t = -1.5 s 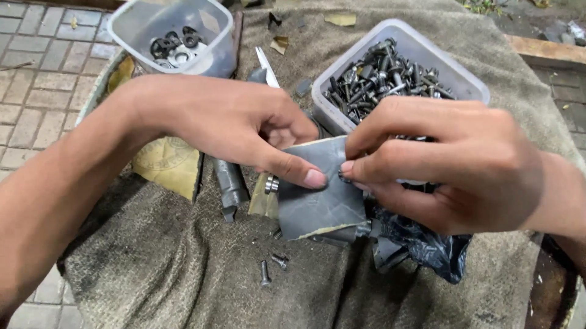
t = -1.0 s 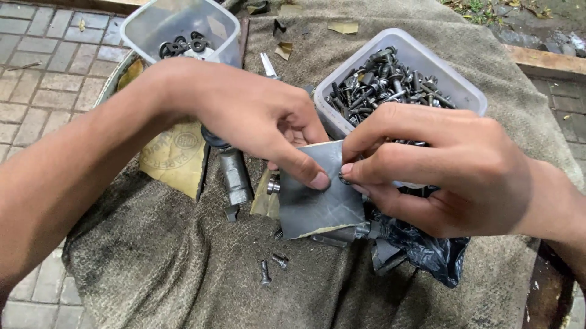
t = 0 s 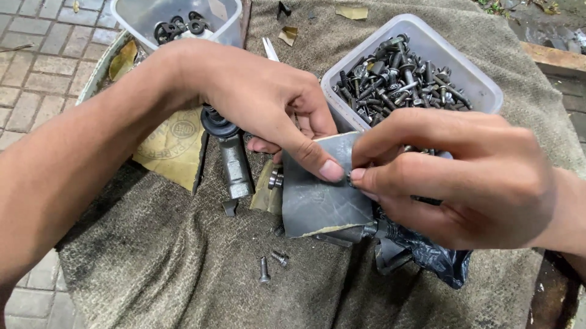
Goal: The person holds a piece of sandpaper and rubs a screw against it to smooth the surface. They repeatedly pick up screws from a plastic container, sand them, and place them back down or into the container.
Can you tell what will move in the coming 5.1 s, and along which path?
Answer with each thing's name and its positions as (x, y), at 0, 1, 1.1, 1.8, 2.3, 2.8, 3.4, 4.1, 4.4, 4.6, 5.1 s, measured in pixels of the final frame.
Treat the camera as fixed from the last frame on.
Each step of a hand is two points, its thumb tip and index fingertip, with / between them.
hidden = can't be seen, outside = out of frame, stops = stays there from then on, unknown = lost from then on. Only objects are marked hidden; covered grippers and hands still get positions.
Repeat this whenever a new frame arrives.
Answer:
small dark round metal part: (352, 179) (356, 205) (357, 203) (360, 191) (362, 184) (360, 195) (349, 196) (363, 183) (365, 188) (363, 184) hidden
left hand: (331, 181)/(297, 183) (335, 181)/(286, 173) (336, 182)/(286, 177) (335, 182)/(284, 174) (340, 177)/(289, 171) (343, 174)/(280, 165) stops
right hand: (372, 186)/(370, 184) (372, 213)/(382, 214) (360, 190)/(395, 194) (358, 192)/(393, 195) (370, 184)/(384, 182) (370, 199)/(381, 198) (357, 197)/(382, 202) (364, 181)/(374, 177) (373, 181)/(367, 180) (370, 187)/(365, 179) (358, 180)/(371, 180)

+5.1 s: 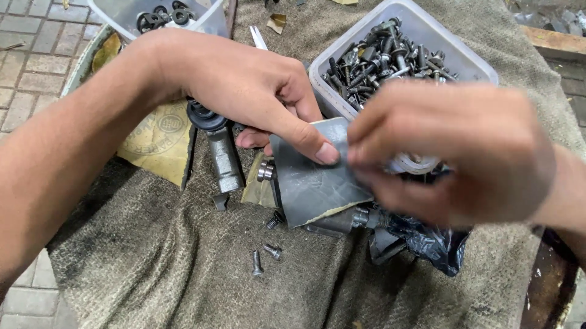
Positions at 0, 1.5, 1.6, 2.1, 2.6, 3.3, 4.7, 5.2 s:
left hand: (331, 164)/(264, 154) (332, 161)/(266, 157) (331, 163)/(266, 156) (331, 162)/(269, 155) (332, 162)/(274, 163) (333, 162)/(275, 160) (332, 163)/(273, 155) (332, 164)/(273, 156)
right hand: (344, 169)/(357, 169) (358, 178)/(347, 184) (361, 177)/(340, 186) (354, 166)/(340, 161) (352, 182)/(340, 176) (356, 188)/(342, 186) (344, 213)/(338, 191) (337, 187)/(339, 178)

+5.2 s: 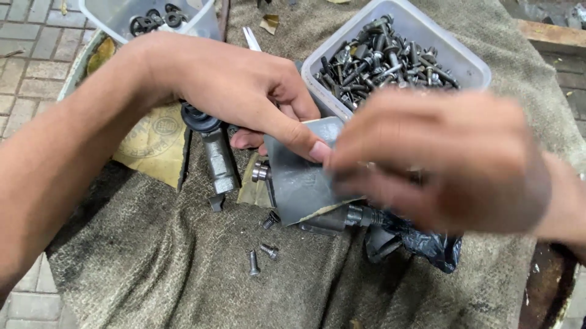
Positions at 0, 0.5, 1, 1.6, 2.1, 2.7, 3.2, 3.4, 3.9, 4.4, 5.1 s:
small dark round metal part: hidden hidden (335, 193) (339, 159) (342, 185) (343, 188) (346, 186) (347, 185) (353, 181) (345, 160) (346, 195)
right hand: (327, 184)/(329, 175) (329, 182)/(327, 180) (333, 199)/(323, 185) (341, 160)/(328, 154) (340, 196)/(336, 179) (365, 219)/(341, 185) (370, 224)/(338, 182) (364, 207)/(343, 179) (347, 186)/(352, 170) (339, 168)/(343, 155) (334, 206)/(345, 197)

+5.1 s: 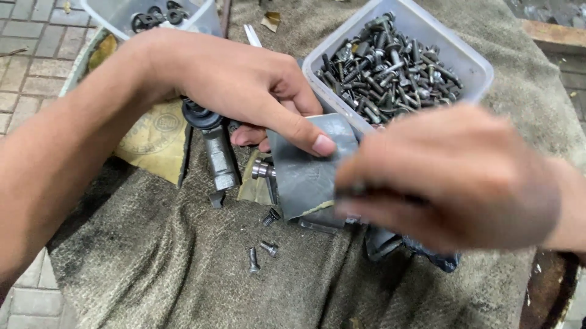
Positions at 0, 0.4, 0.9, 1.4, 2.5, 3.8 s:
grey sandpaper piece: (315, 167) (314, 166) (314, 166) (315, 155) (322, 140) (310, 160)
small dark round metal part: (348, 192) (349, 189) (349, 173) (352, 182) (359, 181) (354, 190)
left hand: (328, 155)/(271, 155) (329, 154)/(267, 150) (328, 154)/(264, 144) (329, 145)/(264, 149) (332, 132)/(262, 151) (328, 156)/(253, 151)
right hand: (335, 203)/(347, 194) (335, 206)/(344, 195) (334, 190)/(348, 175) (336, 208)/(353, 195) (346, 197)/(362, 180) (341, 205)/(357, 192)

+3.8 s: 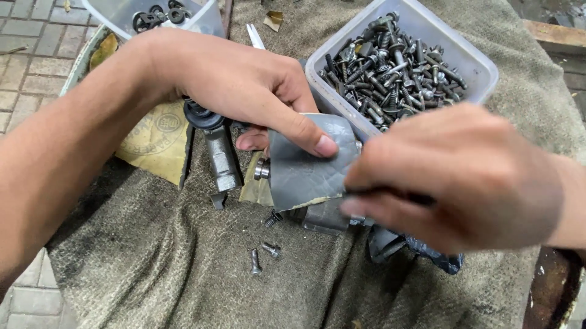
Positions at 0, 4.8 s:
left hand: (332, 157)/(256, 152) (338, 152)/(273, 150)

